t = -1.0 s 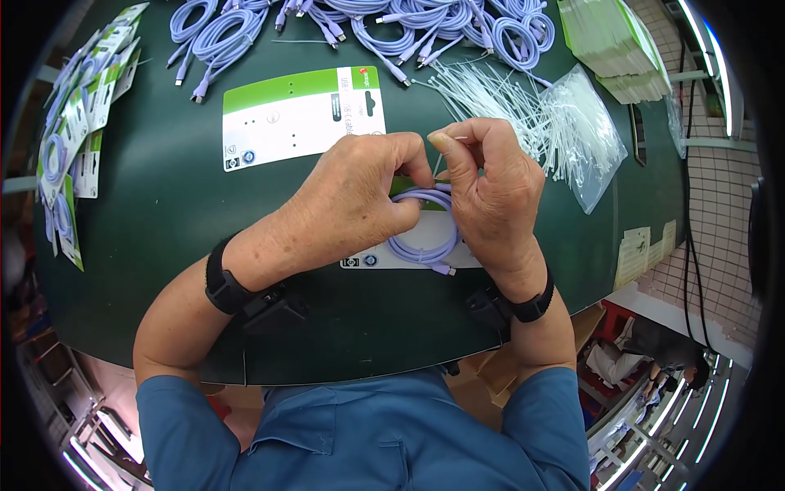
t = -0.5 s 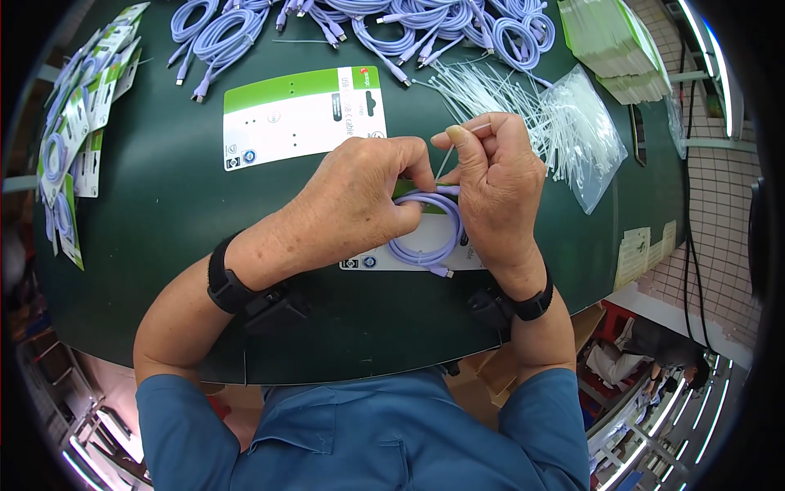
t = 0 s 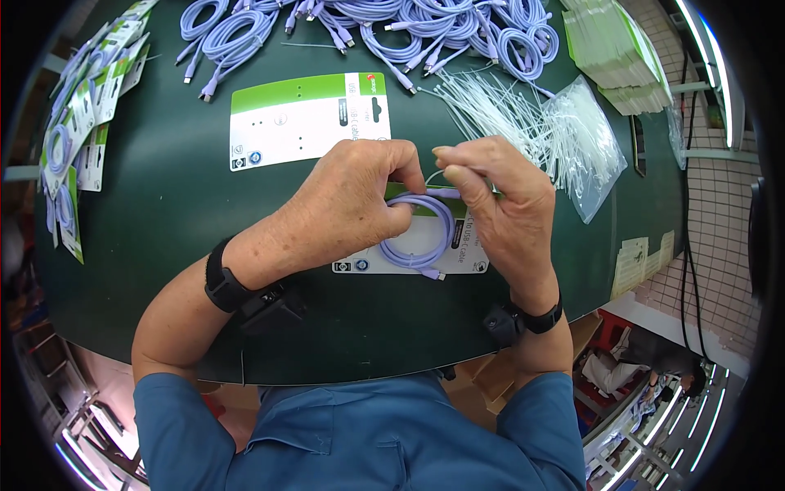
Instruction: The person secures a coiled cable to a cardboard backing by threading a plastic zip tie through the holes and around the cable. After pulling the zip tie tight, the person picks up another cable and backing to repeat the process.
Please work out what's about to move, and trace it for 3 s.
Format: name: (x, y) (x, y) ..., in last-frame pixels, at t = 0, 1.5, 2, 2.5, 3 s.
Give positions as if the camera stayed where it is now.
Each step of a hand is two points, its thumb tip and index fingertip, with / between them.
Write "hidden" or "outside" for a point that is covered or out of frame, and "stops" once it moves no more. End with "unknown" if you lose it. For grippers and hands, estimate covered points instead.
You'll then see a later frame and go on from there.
coiled purple cable: (417, 230) (416, 215) (414, 220) (409, 221) (395, 208)
green and white cardboard backing: (413, 232) (413, 217) (412, 221) (411, 225) (414, 212)
white plastic zip tie: (439, 172) (449, 189) (441, 194) (430, 188) (409, 184)
left hand: (404, 206)/(411, 191) (405, 187)/(419, 172) (400, 194)/(416, 179) (399, 197)/(410, 179) (384, 188)/(393, 171)
right hand: (450, 168)/(449, 150) (444, 217)/(440, 213) (438, 221)/(433, 212) (428, 212)/(416, 202) (414, 226)/(415, 214)

